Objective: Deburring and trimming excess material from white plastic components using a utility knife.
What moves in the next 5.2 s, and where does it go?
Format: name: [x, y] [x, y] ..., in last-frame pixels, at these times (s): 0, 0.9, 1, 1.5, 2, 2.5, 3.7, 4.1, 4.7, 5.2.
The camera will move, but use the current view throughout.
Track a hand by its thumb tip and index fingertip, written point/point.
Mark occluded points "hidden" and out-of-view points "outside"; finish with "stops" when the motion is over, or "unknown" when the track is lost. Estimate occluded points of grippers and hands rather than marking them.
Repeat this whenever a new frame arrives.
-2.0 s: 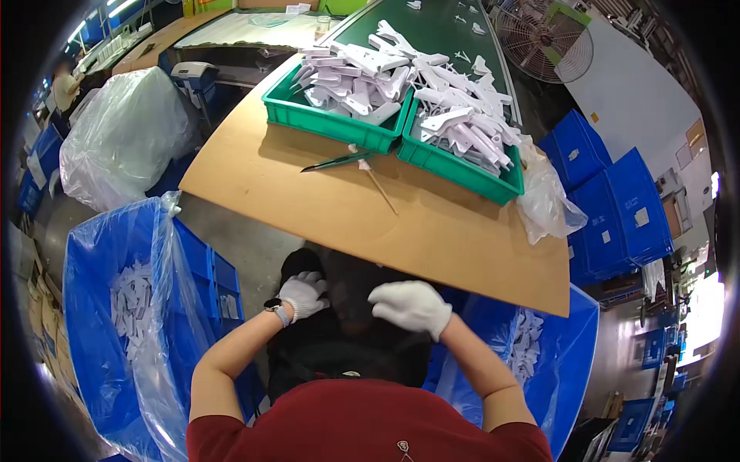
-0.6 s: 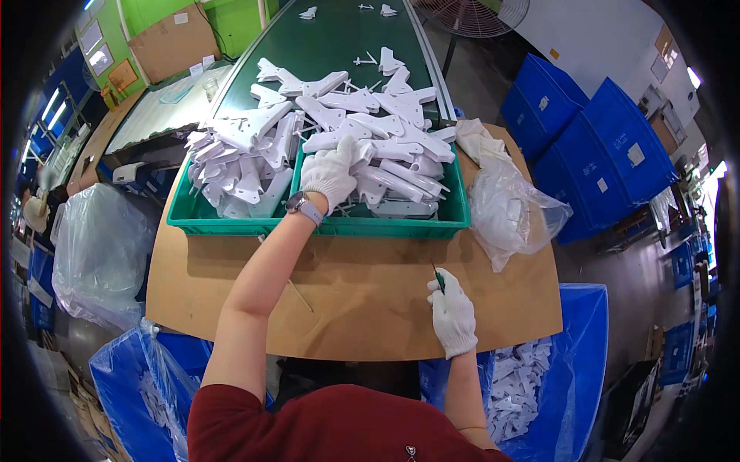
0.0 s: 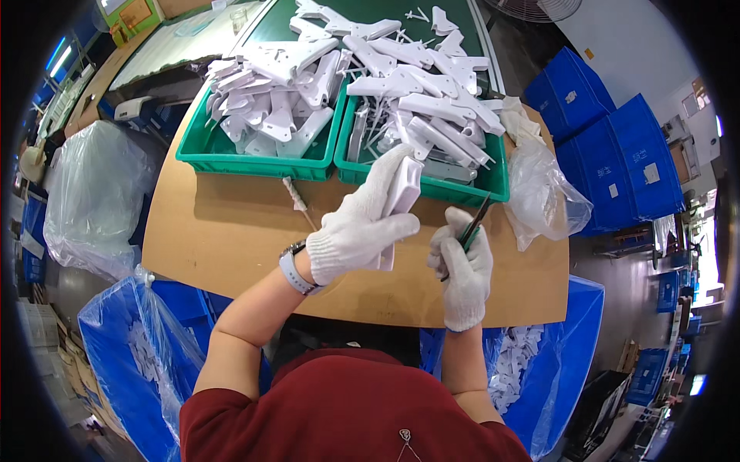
green-handled utility knife: [473, 226] [426, 220] [428, 216] [431, 235] [458, 255] [446, 269] [418, 250] [429, 236] [459, 234] [489, 232]
white plastic bracket: [399, 202] [388, 246] [385, 283] [423, 284] [399, 257] [392, 270] [391, 216] [383, 206] [407, 250] [407, 250]
white plastic bracket: [439, 141] [439, 141] [439, 141] [439, 141] [439, 141] [439, 141] [439, 141] [439, 141] [432, 147] [390, 239]
left hand: [408, 225]/[401, 151] [400, 274]/[394, 185] [397, 265]/[384, 199] [387, 272]/[412, 245] [372, 255]/[382, 225] [361, 257]/[375, 245] [408, 255]/[382, 186] [401, 241]/[372, 183] [378, 249]/[383, 210] [401, 272]/[409, 215]
right hand: [443, 241]/[448, 212] [397, 230]/[399, 192] [398, 237]/[393, 217] [405, 245]/[396, 236] [451, 266]/[460, 228] [447, 286]/[453, 261] [425, 270]/[428, 236] [427, 247]/[437, 219] [465, 169]/[472, 151] [463, 249]/[472, 203]

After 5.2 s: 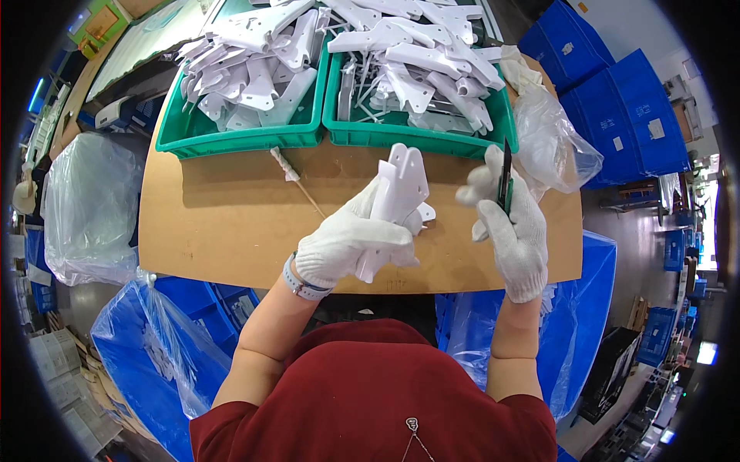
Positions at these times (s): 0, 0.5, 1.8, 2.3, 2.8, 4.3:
green-handled utility knife: [505, 188] [460, 213] [469, 215] [476, 213] [468, 217] [392, 298]
white plastic bracket: [393, 202] [385, 197] [373, 187] [363, 206] stops
left hand: [409, 239]/[412, 174] [407, 231]/[392, 162] [347, 176]/[389, 162] [324, 158]/[388, 186] [326, 158]/[387, 182] [327, 160]/[375, 179]
right hand: [476, 208]/[482, 157] [456, 228]/[453, 181] [456, 228]/[476, 193] [464, 226]/[480, 197] [457, 231]/[468, 201] [379, 283]/[368, 272]

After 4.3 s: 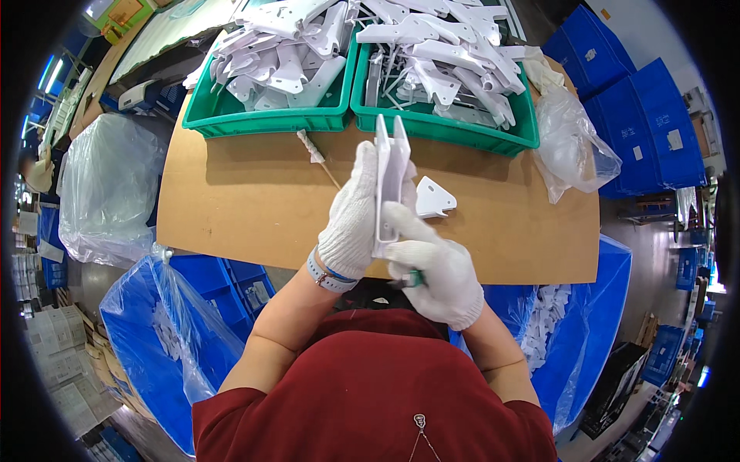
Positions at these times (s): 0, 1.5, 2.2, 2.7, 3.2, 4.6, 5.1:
green-handled utility knife: [410, 280] outside outside outside [428, 212] [498, 218] [486, 229]
cloth-tipped wooden stick: [319, 159] outside outside outside [361, 183] [475, 181] [460, 187]
white plastic bracket: [390, 185] [228, 185] [222, 191] [206, 175] [263, 234] [250, 235] [344, 205]
left hand: [354, 140]/[400, 162] [205, 181]/[229, 167] [201, 196]/[226, 181] [213, 183]/[202, 167] [281, 242]/[247, 222] [236, 240]/[264, 225] [339, 238]/[339, 218]
right hand: [398, 264]/[389, 250] outside outside outside [414, 209]/[399, 179] [483, 209]/[487, 188] [472, 219]/[477, 200]

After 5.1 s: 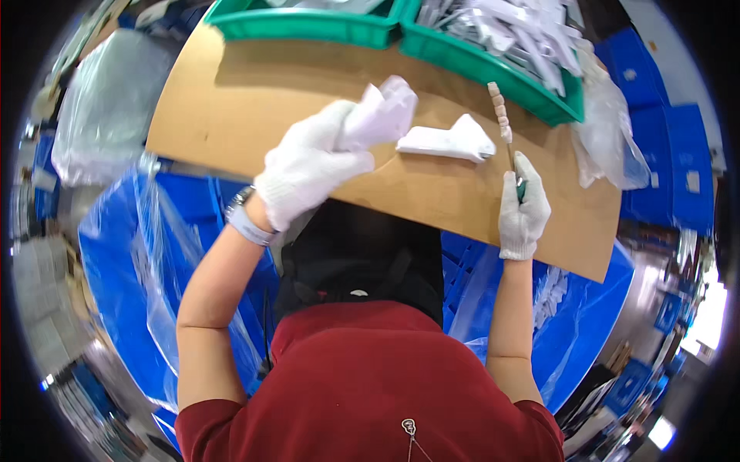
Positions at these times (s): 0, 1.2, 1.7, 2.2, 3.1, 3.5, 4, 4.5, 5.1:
green-handled utility knife: [520, 191] [490, 264] [572, 326] [554, 270] [498, 189] [464, 216] [467, 219] [460, 207] [555, 188]
cloth-tipped wooden stick: [506, 134] [469, 197] [596, 278] [561, 216] [497, 158] [448, 157] [451, 154] [447, 152] [516, 149]
white plastic bracket: [449, 141] [372, 57] [546, 198] hidden hidden hidden hidden hidden hidden
white plastic bracket: [379, 113] [410, 108] [529, 222] hidden hidden hidden hidden hidden hidden
white plastic bracket: hidden [512, 17] [512, 17] [512, 17] [433, 36] [428, 74] [442, 80] [436, 95] [479, 142]
left hand: [365, 150]/[368, 129] [412, 129]/[405, 82] [525, 231]/[533, 215] [544, 176]/[556, 148] [434, 29]/[445, 28] [415, 48]/[434, 60] [436, 62]/[445, 63] [434, 82]/[441, 80] [464, 150]/[485, 108]
right hand: [508, 176]/[518, 156] [470, 241]/[487, 215] [566, 301]/[577, 293] [550, 254]/[560, 245] [497, 197]/[508, 175] [451, 209]/[473, 161] [453, 208]/[469, 165] [455, 202]/[458, 172] [540, 186]/[559, 155]

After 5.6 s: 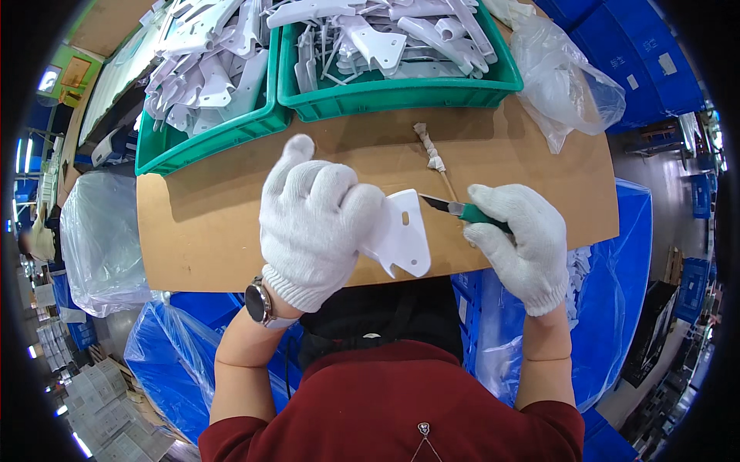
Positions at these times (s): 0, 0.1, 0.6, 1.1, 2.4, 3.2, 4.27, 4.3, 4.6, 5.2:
green-handled utility knife: [468, 213] [479, 214] [444, 211] [448, 211] [509, 207] [453, 206] [478, 254] [483, 255] [425, 269] [612, 277]
cloth-tipped wooden stick: [441, 171] [441, 171] [441, 171] [441, 171] [441, 171] [441, 171] [454, 191] [463, 192] [395, 204] [609, 213]
white plastic bracket: [397, 233] [396, 202] [402, 175] [411, 171] hidden hidden hidden hidden hidden hidden
white plastic bracket: [376, 43] [376, 43] [376, 43] [376, 43] [421, 101] [409, 164] [338, 157] [341, 157] [360, 171] [510, 184]
left hand: [355, 218]/[365, 195] [367, 217]/[372, 175] [437, 225]/[380, 137] [443, 218]/[378, 132] [435, 143]/[415, 49] [440, 216]/[402, 127] [318, 162]/[313, 157] [314, 163]/[311, 149] [344, 175]/[338, 151] [522, 212]/[523, 176]
right hand: [469, 235]/[474, 198] [471, 238]/[480, 199] [452, 232]/[454, 194] [451, 229]/[461, 195] [493, 222]/[520, 185] [457, 225]/[466, 185] [449, 241]/[452, 206] [464, 231]/[473, 196] [431, 253]/[426, 211] [595, 255]/[610, 233]

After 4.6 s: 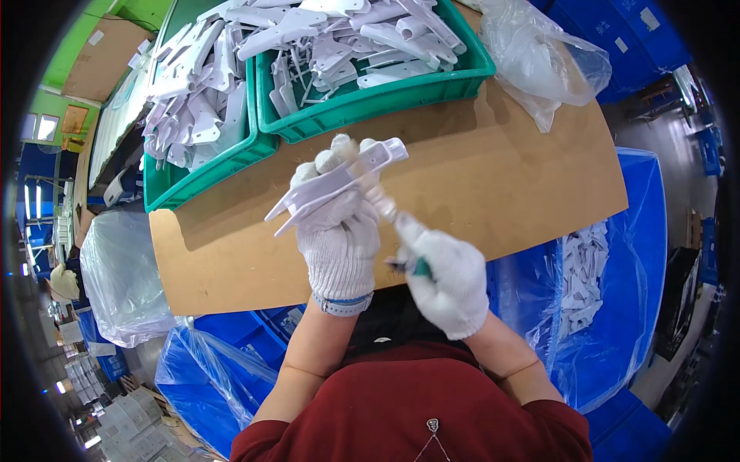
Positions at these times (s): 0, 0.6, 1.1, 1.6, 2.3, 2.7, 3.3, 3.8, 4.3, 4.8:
green-handled utility knife: [416, 268] [620, 252] [556, 252] [493, 201] [264, 193] [233, 195] hidden hidden [233, 188] [517, 102]
cloth-tipped wooden stick: [385, 208] [606, 183] [509, 144] [458, 172] hidden hidden hidden hidden [382, 199] [382, 199]
white plastic bracket: [338, 182] [497, 170] hidden hidden hidden hidden hidden hidden hidden hidden
clear bottle with orange label: hidden hidden hidden hidden [146, 67] [146, 67] hidden hidden [112, 32] outside
left hand: [320, 189]/[310, 169] [515, 197]/[511, 160] [546, 167]/[551, 203] [413, 161]/[428, 151] [135, 104]/[130, 108] [145, 75]/[129, 77] [152, 71]/[154, 52] [135, 78]/[135, 64] unknown
right hand: [423, 251]/[407, 211] [598, 231]/[612, 205] [523, 237]/[527, 223] [464, 203]/[462, 197] [284, 187]/[267, 179] [250, 191]/[231, 175] [245, 209]/[249, 202] [223, 192]/[226, 185] [239, 193]/[235, 180] [503, 89]/[495, 81]

